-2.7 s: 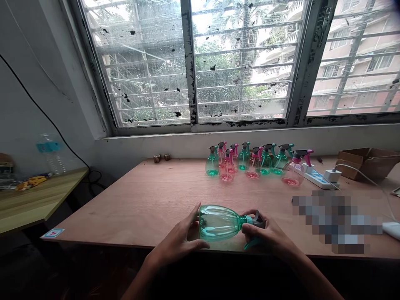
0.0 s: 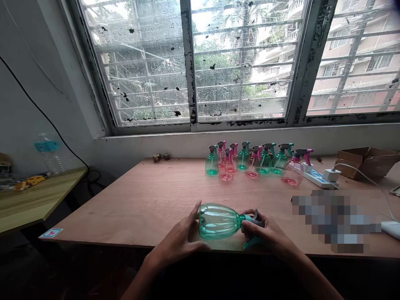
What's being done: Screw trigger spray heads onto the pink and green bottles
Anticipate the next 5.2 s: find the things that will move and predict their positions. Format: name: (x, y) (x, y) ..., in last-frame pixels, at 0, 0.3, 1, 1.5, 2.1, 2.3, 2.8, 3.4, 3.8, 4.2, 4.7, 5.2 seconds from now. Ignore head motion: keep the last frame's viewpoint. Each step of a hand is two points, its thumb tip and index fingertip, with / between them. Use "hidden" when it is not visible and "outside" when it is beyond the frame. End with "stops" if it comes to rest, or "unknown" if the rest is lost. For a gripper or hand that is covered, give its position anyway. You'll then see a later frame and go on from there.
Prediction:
left hand: (209, 248)/(199, 200) (208, 243)/(201, 200) (208, 243)/(200, 201) (207, 240)/(201, 202) (206, 238)/(201, 200) (206, 242)/(201, 201) (205, 238)/(202, 201) (207, 242)/(200, 200) (207, 242)/(199, 200) (207, 243)/(198, 199) (207, 242)/(199, 200) (206, 240)/(200, 201)

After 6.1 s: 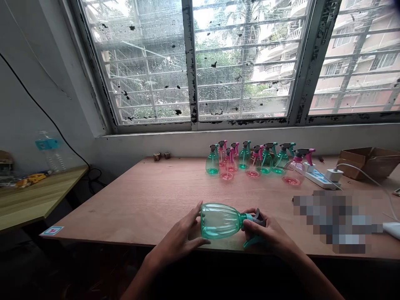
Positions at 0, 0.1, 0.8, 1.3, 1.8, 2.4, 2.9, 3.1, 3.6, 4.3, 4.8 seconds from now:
left hand: (206, 242)/(203, 200) (206, 242)/(201, 199) (207, 245)/(200, 200) (206, 241)/(202, 200) (205, 235)/(202, 200) (207, 244)/(198, 198) (207, 245)/(200, 200) (205, 239)/(201, 199) (206, 242)/(202, 200) (208, 251)/(202, 201) (207, 245)/(203, 201)
right hand: (244, 221)/(242, 217) (244, 221)/(242, 217) (244, 221)/(242, 217) (244, 221)/(242, 218) (244, 222)/(241, 219) (244, 221)/(242, 218) (244, 222)/(242, 218) (244, 223)/(243, 220) (244, 224)/(244, 222) (244, 221)/(247, 228) (244, 222)/(245, 225)

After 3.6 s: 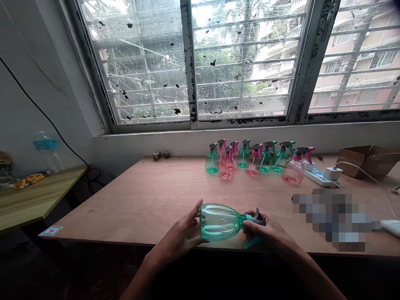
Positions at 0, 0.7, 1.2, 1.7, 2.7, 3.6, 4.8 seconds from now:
left hand: (206, 241)/(201, 199) (208, 250)/(201, 200) (207, 244)/(202, 200) (205, 240)/(202, 201) (208, 241)/(203, 202) (206, 244)/(200, 199) (208, 248)/(201, 200)

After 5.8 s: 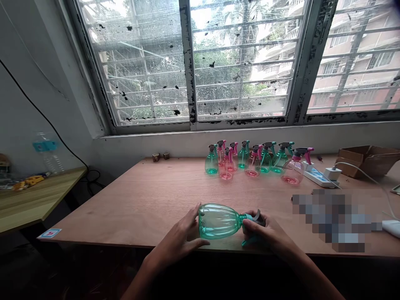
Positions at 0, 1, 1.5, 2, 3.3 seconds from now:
right hand: (244, 221)/(242, 221) (241, 224)/(244, 228) (242, 222)/(245, 227) (242, 222)/(246, 229) (242, 221)/(242, 223)

